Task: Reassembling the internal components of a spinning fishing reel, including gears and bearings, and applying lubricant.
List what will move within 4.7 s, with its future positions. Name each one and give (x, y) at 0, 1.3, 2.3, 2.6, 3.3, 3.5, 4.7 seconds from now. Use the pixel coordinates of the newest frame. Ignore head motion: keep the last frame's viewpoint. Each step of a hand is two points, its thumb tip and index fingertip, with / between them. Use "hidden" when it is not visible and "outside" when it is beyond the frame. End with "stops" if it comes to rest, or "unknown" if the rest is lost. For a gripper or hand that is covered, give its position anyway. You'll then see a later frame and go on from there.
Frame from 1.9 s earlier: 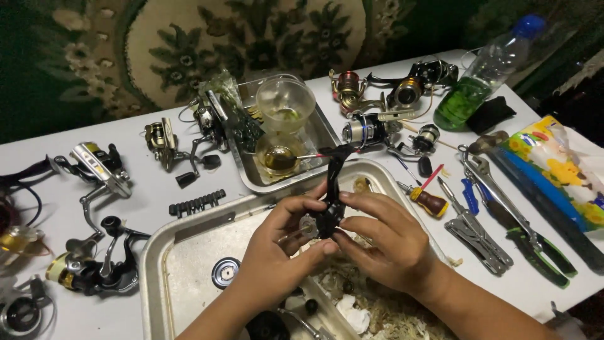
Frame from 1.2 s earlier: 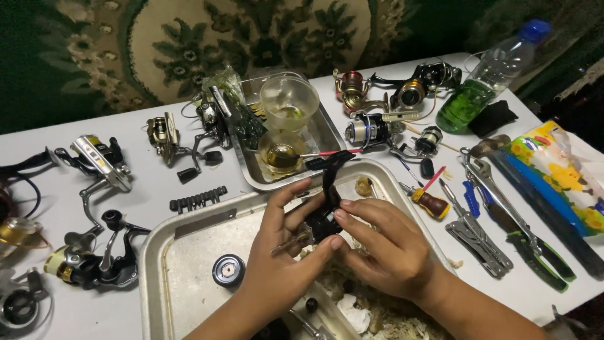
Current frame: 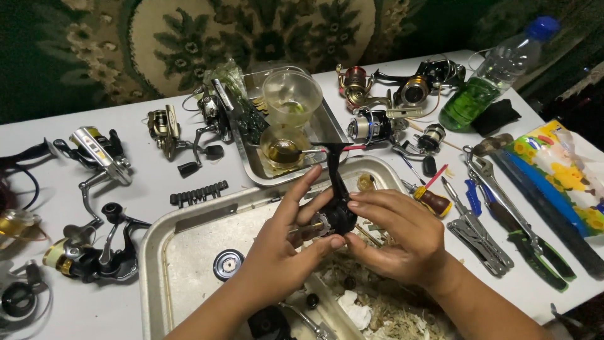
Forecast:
black spinning reel body: (338, 208) (341, 218) (332, 201) (331, 201) (301, 180) stops
left hand: (342, 240)/(320, 167) (333, 255)/(332, 207) (323, 222)/(320, 189) (322, 217)/(323, 182) (288, 193)/(289, 155) (285, 194)/(288, 159) (287, 196)/(292, 161)
right hand: (344, 231)/(351, 207) (352, 238)/(360, 210) (334, 239)/(347, 199) (338, 232)/(346, 196) (415, 223)/(404, 214) (398, 217)/(391, 205) (398, 272)/(419, 284)

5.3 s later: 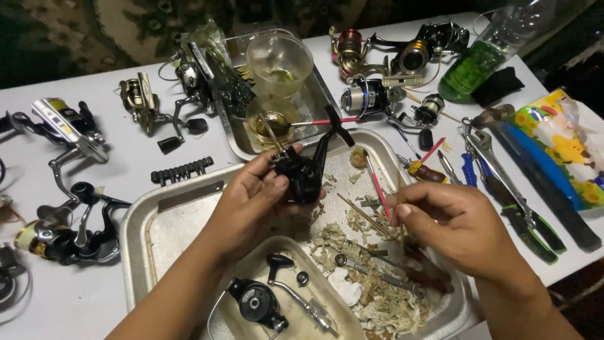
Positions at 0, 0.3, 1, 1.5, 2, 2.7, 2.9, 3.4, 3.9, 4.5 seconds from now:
black spinning reel body: (305, 173) (309, 177) (319, 186) (321, 188) (321, 189) (314, 190) stops
thin wooden skewer: (398, 210) (406, 180) (413, 189) (404, 192) (402, 197) (386, 250) (387, 256) (393, 251) (393, 254) (403, 245)
left hand: (290, 184)/(299, 151) (294, 186)/(304, 154) (301, 194)/(297, 161) (305, 196)/(316, 163) (308, 197)/(320, 161) (322, 211)/(323, 183) (325, 216)/(327, 186) stops
right hand: (401, 211)/(387, 210) (411, 180)/(392, 163) (371, 197)/(375, 187) (367, 196)/(373, 189) (365, 199)/(371, 193) (351, 234)/(349, 228) (355, 240)/(350, 231) (354, 231)/(357, 228) (358, 234)/(356, 230) (366, 232)/(370, 227)

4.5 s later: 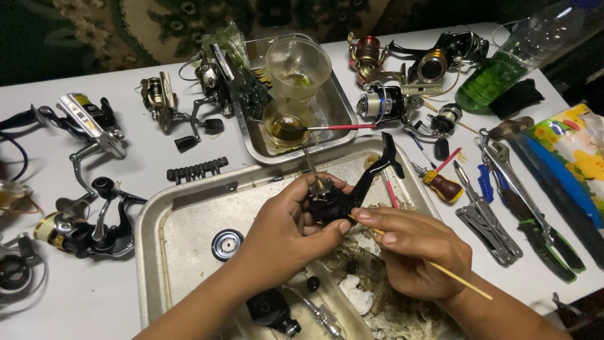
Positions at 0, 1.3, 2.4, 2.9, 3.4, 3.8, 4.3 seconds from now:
thin wooden skewer: (423, 259) (425, 275) (424, 258) (420, 275) (422, 282) (417, 271) (409, 289)
left hand: (347, 226)/(348, 192) (348, 235)/(350, 196) (340, 209)/(341, 186) (346, 216)/(343, 191) (350, 217)/(345, 195) (348, 215)/(345, 191) (344, 211)/(344, 191)
right hand: (384, 243)/(390, 238) (385, 252)/(393, 253) (384, 246)/(389, 240) (379, 247)/(382, 247) (385, 260)/(381, 253) (375, 249)/(377, 250) (373, 260)/(370, 252)

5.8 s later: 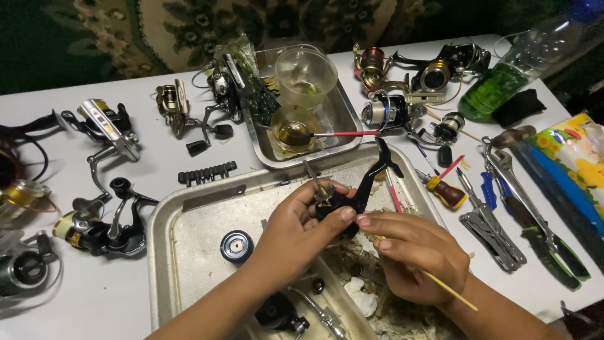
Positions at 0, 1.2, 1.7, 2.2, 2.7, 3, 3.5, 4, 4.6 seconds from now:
black spinning reel body: (343, 205) (342, 202) (330, 181) (347, 192) (347, 193) (342, 190) (343, 189) (355, 205) (356, 202)
thin wooden skewer: (421, 269) (441, 266) (391, 232) hidden hidden hidden hidden hidden hidden
left hand: (352, 209)/(354, 190) (354, 221)/(344, 197) (320, 190)/(325, 165) (346, 212)/(354, 185) (347, 209)/(349, 178) (341, 206)/(346, 177) (346, 208)/(349, 168) (347, 235)/(351, 177) (343, 228)/(359, 187)
right hand: (379, 243)/(385, 244) (397, 249)/(400, 244) (385, 222)/(384, 177) (355, 219)/(351, 185) (353, 221)/(351, 181) (348, 217)/(347, 180) (350, 213)/(351, 176) (360, 231)/(370, 194) (367, 221)/(374, 188)

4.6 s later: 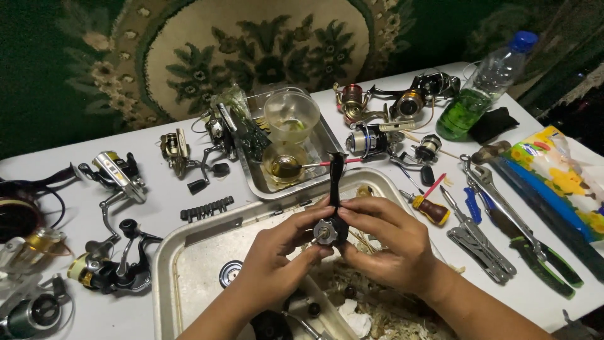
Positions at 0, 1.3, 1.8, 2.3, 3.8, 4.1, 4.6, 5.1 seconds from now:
black spinning reel body: (331, 224) (328, 237) (333, 233) (335, 241) (344, 246) (347, 240) (331, 250) (311, 218)
left hand: (322, 249)/(333, 211) (333, 260)/(310, 186) (333, 254)/(325, 206) (337, 259)/(330, 220) (333, 261)/(334, 225) (332, 267)/(325, 211) (321, 263)/(337, 204) (313, 228)/(311, 193)
right hand: (344, 240)/(345, 210) (345, 249)/(344, 217) (344, 262)/(341, 233) (343, 256)/(344, 241) (347, 268)/(348, 251) (361, 259)/(352, 259) (335, 271)/(336, 269) (382, 250)/(381, 246)

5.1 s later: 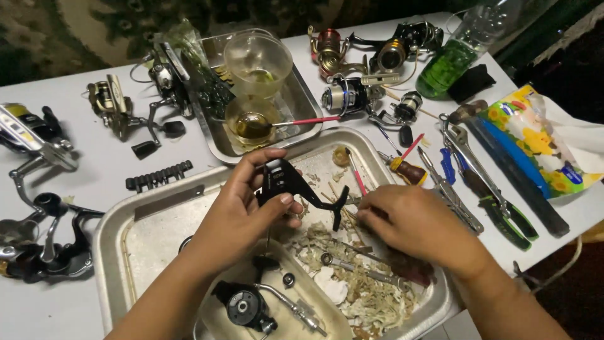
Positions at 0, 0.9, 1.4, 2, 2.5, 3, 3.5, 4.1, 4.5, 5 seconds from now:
black spinning reel body: (286, 185) (306, 218) (308, 221) (306, 220) (303, 215) (305, 209) (296, 193) (259, 200) (268, 220) (280, 214)
thin wooden skewer: hidden (384, 201) (368, 223) (361, 255) (361, 255) (367, 251) (454, 171) hidden hidden hidden
left hand: (289, 197)/(285, 156) (313, 236)/(317, 189) (316, 240)/(321, 199) (318, 238)/(323, 198) (320, 237)/(319, 193) (319, 233)/(320, 183) (300, 212)/(295, 162) (282, 198)/(296, 162) (294, 218)/(321, 235) (294, 209)/(320, 174)
right hand: (362, 216)/(361, 212) (379, 202)/(369, 187) (342, 234)/(344, 226) (335, 249)/(332, 241) (335, 250)/(331, 238) (338, 243)/(335, 236) (419, 177)/(432, 163) (316, 236)/(305, 185) (306, 245)/(288, 205) (315, 228)/(295, 194)

